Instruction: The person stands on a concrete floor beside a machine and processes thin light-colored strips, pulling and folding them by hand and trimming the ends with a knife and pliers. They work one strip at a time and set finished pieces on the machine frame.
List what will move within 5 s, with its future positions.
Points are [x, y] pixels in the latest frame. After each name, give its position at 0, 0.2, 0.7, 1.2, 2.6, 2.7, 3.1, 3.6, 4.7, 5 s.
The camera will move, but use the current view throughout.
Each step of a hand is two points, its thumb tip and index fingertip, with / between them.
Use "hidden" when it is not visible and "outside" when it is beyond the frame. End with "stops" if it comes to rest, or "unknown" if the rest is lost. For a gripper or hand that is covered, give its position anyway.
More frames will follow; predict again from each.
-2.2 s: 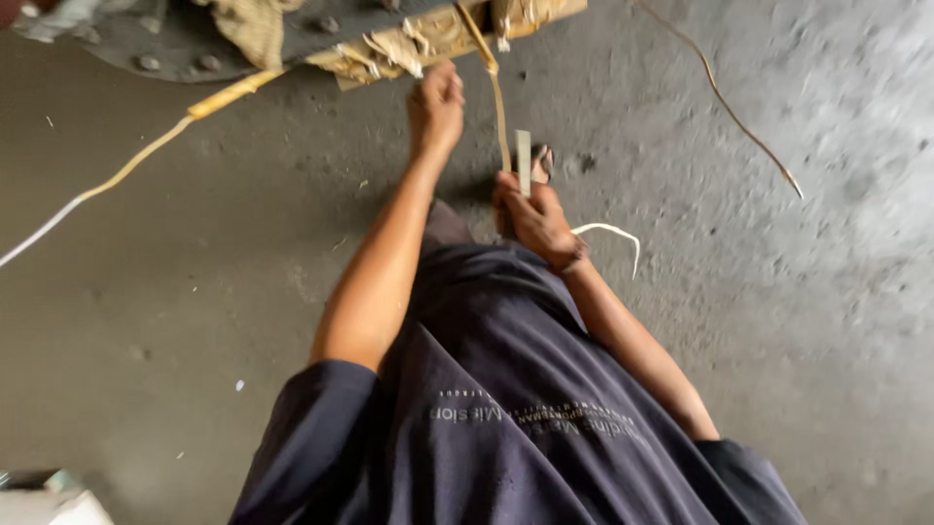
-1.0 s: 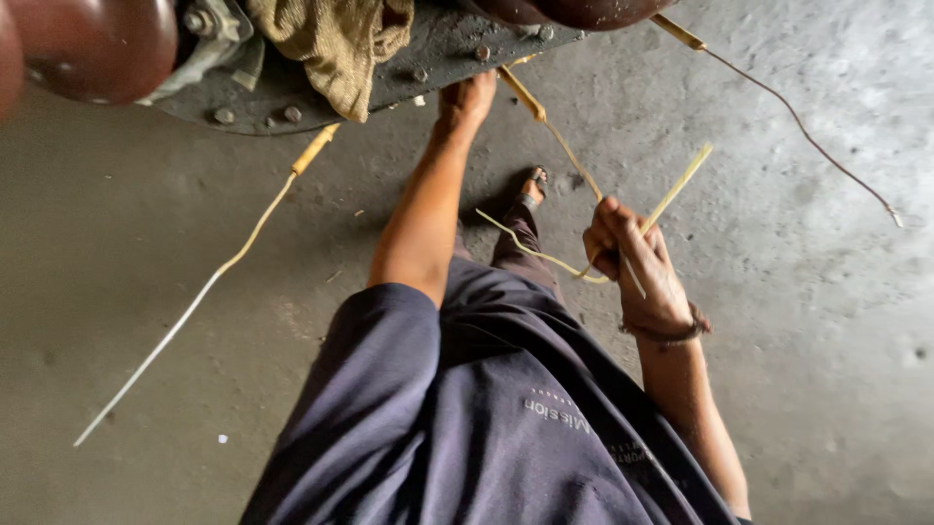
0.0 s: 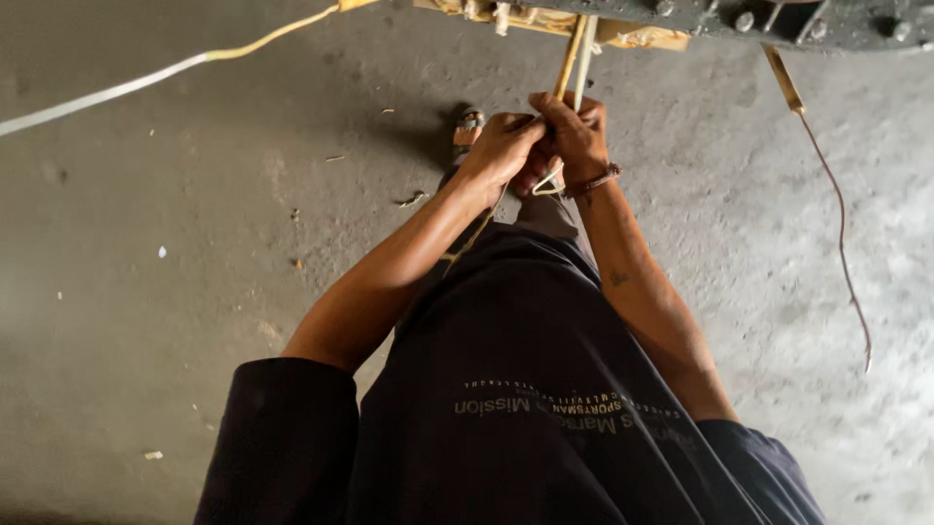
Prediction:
cream flexible sleeving strip: [562, 163] [605, 86] [578, 165] [608, 148] [603, 153] [602, 153] [586, 161] [595, 152] [676, 233] [787, 293]
paper-wrapped lead wire: [511, 175] [571, 162] [594, 202] [639, 178] [643, 199] [646, 201] [642, 201] [616, 175] [672, 199] [672, 199]
brown lead wire: [842, 233] [842, 233] [842, 233] [842, 233] [842, 233] [842, 233] [842, 233] [842, 233] [842, 233] outside
left hand: [546, 117]/[553, 142] [567, 132]/[568, 165] [544, 261]/[542, 294] [621, 257]/[591, 279] [594, 232]/[598, 244] [594, 234]/[598, 243] [590, 244]/[591, 242] [490, 303]/[511, 310] [602, 202]/[597, 187] [701, 98]/[707, 75]
right hand: [547, 94]/[536, 107] [567, 81]/[569, 101] [567, 77]/[575, 94] [606, 35]/[604, 62] [618, 22]/[617, 68] [623, 19]/[613, 62] [608, 28]/[604, 65] [619, 17]/[618, 67] [692, 208]/[678, 239] [887, 223]/[816, 242]

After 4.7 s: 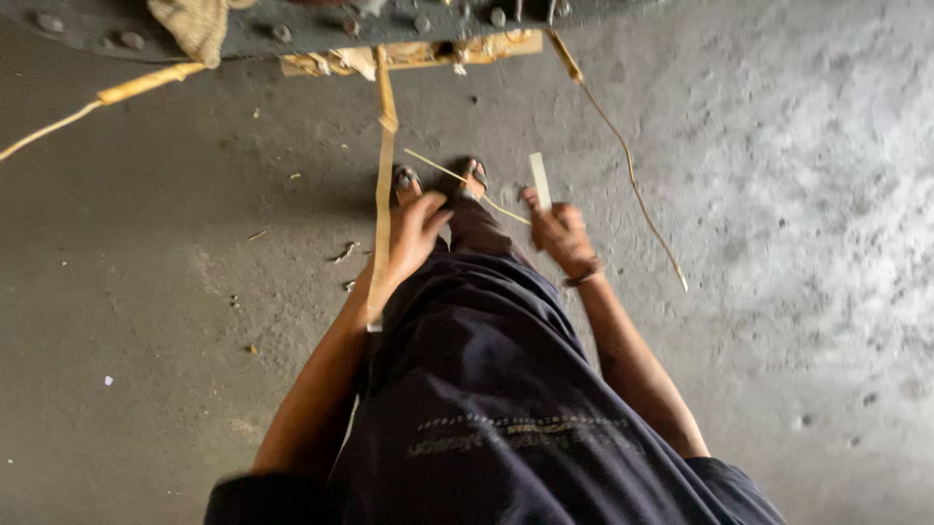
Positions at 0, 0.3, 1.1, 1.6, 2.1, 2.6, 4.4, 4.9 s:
cream flexible sleeving strip: [528, 222] [625, 248] [760, 207] [869, 81] [867, 37] [873, 59] [431, 216] [518, 188]
brown lead wire: [632, 178] [637, 186] [752, 77] outside outside hidden [709, 107] [709, 107]
left hand: [448, 212]/[440, 200] [497, 95]/[494, 74] [620, 42]/[615, 15] [692, 12]/outside outside [859, 1]/outside [436, 213]/[439, 201] [511, 206]/[514, 190]
right hand: [530, 195]/[535, 226] [675, 160]/[631, 194] [806, 75]/[781, 93] outside outside outside outside [539, 177]/[516, 181]

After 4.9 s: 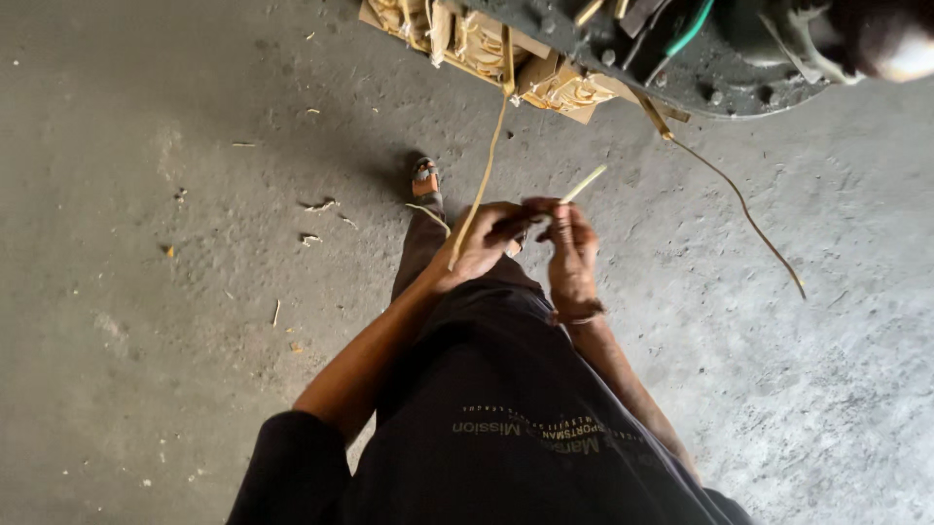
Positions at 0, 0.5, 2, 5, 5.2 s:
cream flexible sleeving strip: [540, 219] [596, 299] [605, 227] [606, 186] [610, 198]
left hand: [524, 233]/[533, 220] [553, 257]/[551, 254] [589, 167]/[602, 170] unknown
right hand: [567, 216]/[541, 212] [736, 361]/[725, 294] [612, 291]/[617, 294] [692, 257]/[650, 265] [713, 275]/[663, 254]

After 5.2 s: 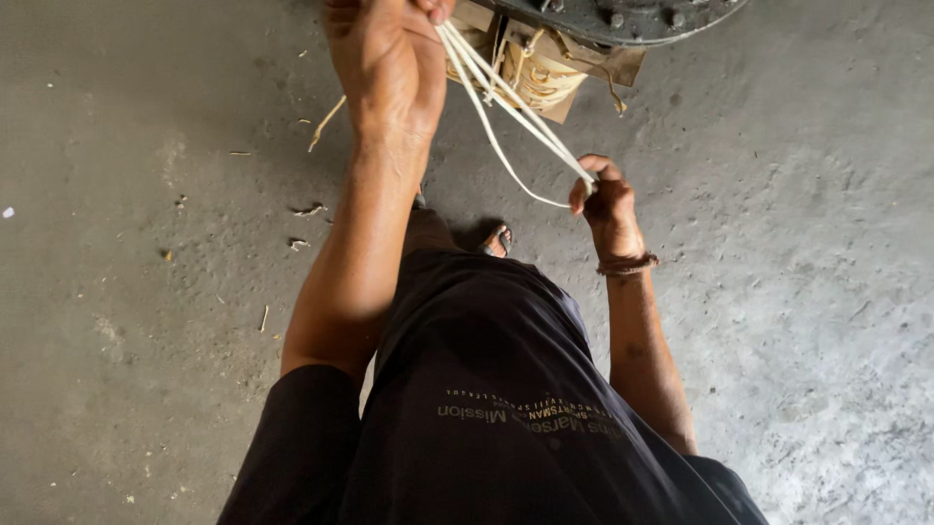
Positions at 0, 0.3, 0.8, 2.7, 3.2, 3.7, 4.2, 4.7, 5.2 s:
cream flexible sleeving strip: [511, 109] [503, 111] [521, 73] [499, 106] [520, 102] [506, 87] [504, 71] [511, 85] [554, 80]
right hand: [620, 183]/[576, 173] [556, 186]/[552, 181] [514, 67]/[512, 60] [517, 129]/[490, 127] [535, 92]/[514, 125] [524, 79]/[505, 78] [543, 5]/[547, 15] [527, 9]/[532, 12] [548, 13]/[553, 14]

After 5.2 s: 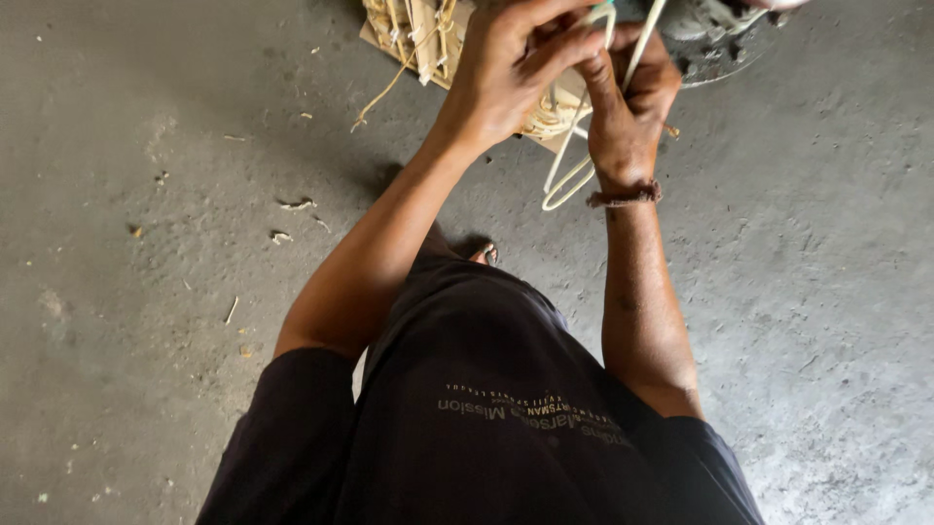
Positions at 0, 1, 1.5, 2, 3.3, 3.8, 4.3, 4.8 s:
cream flexible sleeving strip: [584, 109] [531, 142] [525, 99] [515, 67] [542, 146] [547, 121] [442, 132] [378, 232]
left hand: [589, 40]/[593, 27] [570, 15]/[577, 21] unknown
right hand: [588, 50]/[589, 52] [543, 86]/[538, 110] [532, 128]/[525, 160] [516, 141]/[527, 93] [553, 44]/[561, 26] [546, 85]/[532, 118] [506, 199]/[494, 242] outside

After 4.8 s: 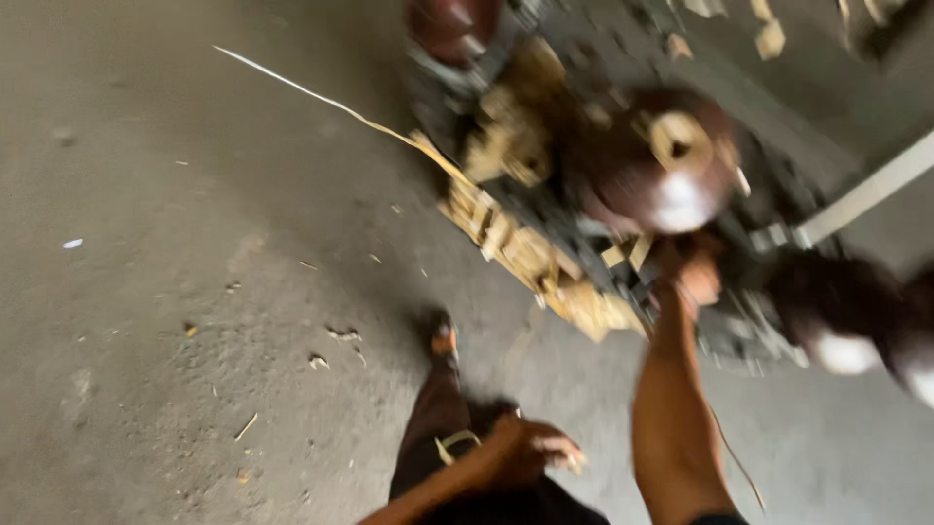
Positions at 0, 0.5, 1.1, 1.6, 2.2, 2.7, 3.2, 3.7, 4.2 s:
cream flexible sleeving strip: [460, 443] [454, 410] [521, 361] [582, 371] [461, 424] [478, 443] [459, 450] [368, 363] [358, 346]
dark-handled knife: hidden hidden [621, 404] [604, 469] [568, 433] [572, 430] [539, 453] [487, 477] [408, 442]
left hand: [568, 460]/[580, 456] [567, 394]/[575, 394] [543, 361]/[550, 342] [578, 375]/[576, 367] [541, 450]/[556, 444] [461, 434]/[462, 425] [439, 448]/[450, 441] [302, 289]/[313, 264] [337, 358]/[350, 347]
right hand: [683, 221]/[698, 235] [695, 205]/[714, 214] [618, 414]/[601, 399] [613, 477]/[579, 473] [565, 472]/[569, 495] [535, 464]/[544, 460] [496, 439]/[504, 428] [454, 475]/[458, 471] [402, 457]/[407, 485]

